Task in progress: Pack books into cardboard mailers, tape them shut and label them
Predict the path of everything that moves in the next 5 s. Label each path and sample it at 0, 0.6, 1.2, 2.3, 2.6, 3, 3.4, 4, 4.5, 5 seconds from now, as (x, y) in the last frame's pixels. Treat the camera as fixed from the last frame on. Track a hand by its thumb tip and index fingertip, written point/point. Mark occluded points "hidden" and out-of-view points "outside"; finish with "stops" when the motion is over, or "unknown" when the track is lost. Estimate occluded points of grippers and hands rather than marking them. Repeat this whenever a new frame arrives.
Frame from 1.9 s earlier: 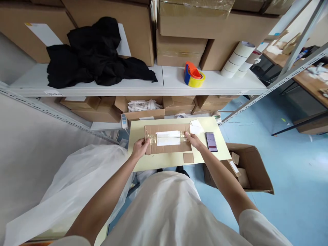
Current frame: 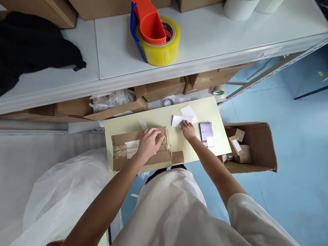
white adhesive label: (180, 121) (181, 120) (177, 103) (168, 114) (164, 110) (169, 116) (169, 139) (117, 201) (116, 218) (97, 233)
left hand: (163, 136)/(162, 135) (181, 125)/(179, 122) (180, 113)/(179, 112) (177, 111)/(176, 110) (171, 105)/(171, 101) (174, 109)/(174, 104) (156, 142)/(155, 136) (111, 213)/(122, 195) (101, 229)/(115, 212) (100, 232)/(111, 224)
right hand: (184, 127)/(180, 123) (185, 125)/(183, 125) (187, 113)/(190, 105) (182, 119)/(181, 110) (184, 118)/(182, 108) (181, 117)/(183, 106) (183, 133)/(184, 118) (125, 208)/(114, 205) (119, 221)/(110, 219) (104, 236)/(106, 230)

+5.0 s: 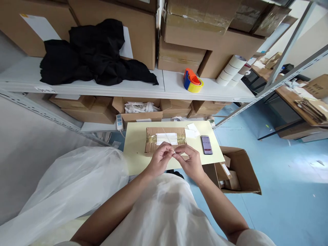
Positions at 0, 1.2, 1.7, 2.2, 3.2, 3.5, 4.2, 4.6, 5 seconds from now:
white adhesive label: (173, 150) (169, 146) (188, 132) (187, 140) (181, 136) (177, 151) (166, 140) stops
label backing paper: hidden (156, 143) (134, 113) (138, 106) hidden hidden hidden hidden hidden
left hand: (174, 151)/(173, 155) (147, 140)/(144, 142) (132, 113)/(131, 114) (139, 104)/(138, 104) (173, 135)/(170, 137) (165, 149)/(164, 152) (157, 138)/(157, 139) (157, 139)/(154, 138) (164, 142)/(163, 136)
right hand: (174, 155)/(174, 154) (180, 148)/(182, 151) (196, 141)/(196, 143) (192, 142)/(193, 144) (197, 133)/(197, 135) (190, 145)/(190, 149) (177, 137)/(177, 139) (177, 138)/(178, 137) (174, 141)/(173, 134)

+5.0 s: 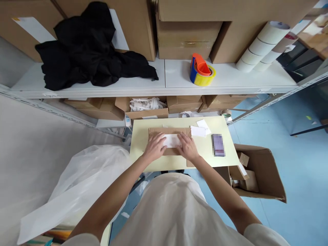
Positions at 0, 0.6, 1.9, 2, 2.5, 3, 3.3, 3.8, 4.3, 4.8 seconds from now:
taped cardboard mailer: (170, 141) (170, 141) (169, 142) (172, 144) (237, 174) (258, 178) (239, 175) (233, 173) stops
white adhesive label: (171, 141) (170, 141) (170, 142) (172, 144) (236, 173) (257, 177) (238, 175) (232, 173) stops
left hand: (166, 145)/(166, 138) (162, 155)/(162, 142) (154, 140)/(153, 139) (158, 141)/(156, 139) (261, 164)/(248, 150) (287, 173)/(277, 166) (257, 181)/(252, 174) (189, 176)/(185, 173) (175, 175)/(170, 169) (127, 220)/(128, 214)
right hand: (177, 144)/(177, 135) (171, 156)/(174, 143) (191, 147)/(193, 143) (198, 151)/(198, 147) (300, 210)/(293, 202) (315, 215)/(311, 210) (273, 183)/(274, 178) (217, 154)/(215, 148) (202, 150)/(199, 143) (149, 183)/(144, 174)

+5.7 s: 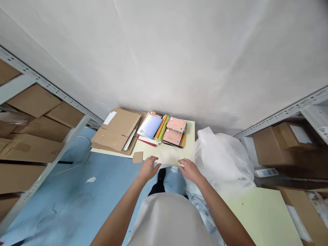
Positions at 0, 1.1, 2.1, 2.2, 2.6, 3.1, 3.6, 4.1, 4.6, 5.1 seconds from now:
paperback with colorful cooking cover: (150, 126) (148, 128) (208, 198) (223, 219) outside outside outside outside outside outside
left hand: (160, 163)/(159, 160) (140, 134)/(144, 133) (195, 190)/(194, 186) (207, 208)/(206, 201) outside outside outside outside outside outside
right hand: (180, 166)/(178, 162) (151, 134)/(156, 132) (244, 218)/(234, 205) outside/(256, 238) outside outside outside outside outside outside

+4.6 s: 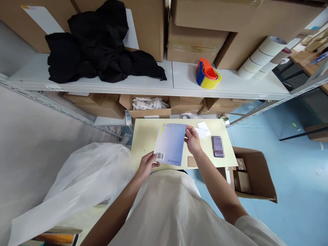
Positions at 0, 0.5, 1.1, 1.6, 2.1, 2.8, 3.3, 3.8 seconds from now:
paperback with colorful cooking cover: (170, 144) (169, 143) (175, 148) (170, 150) (169, 150) (168, 148) (159, 145) hidden
left hand: (158, 155)/(160, 154) (156, 158)/(157, 150) (164, 162)/(165, 156) (158, 153)/(158, 147) (156, 153)/(156, 147) (157, 156)/(156, 146) (150, 154)/(149, 144) unknown
right hand: (186, 129)/(184, 128) (186, 131)/(184, 129) (178, 138)/(177, 132) (179, 141)/(178, 136) (182, 153)/(180, 144) (180, 151)/(179, 143) (167, 148)/(166, 142) unknown

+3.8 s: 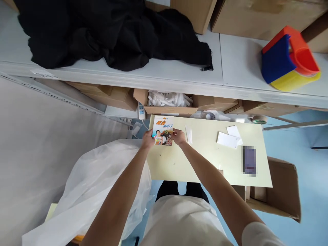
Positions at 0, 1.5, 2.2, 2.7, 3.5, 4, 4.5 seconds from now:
orange and blue tape dispenser with yellow roll: (290, 60) (278, 64) (245, 159) (234, 158) stops
white foam wrapping sheet: (82, 208) (82, 208) (82, 208) (82, 208) (82, 208) (82, 208) (95, 199)

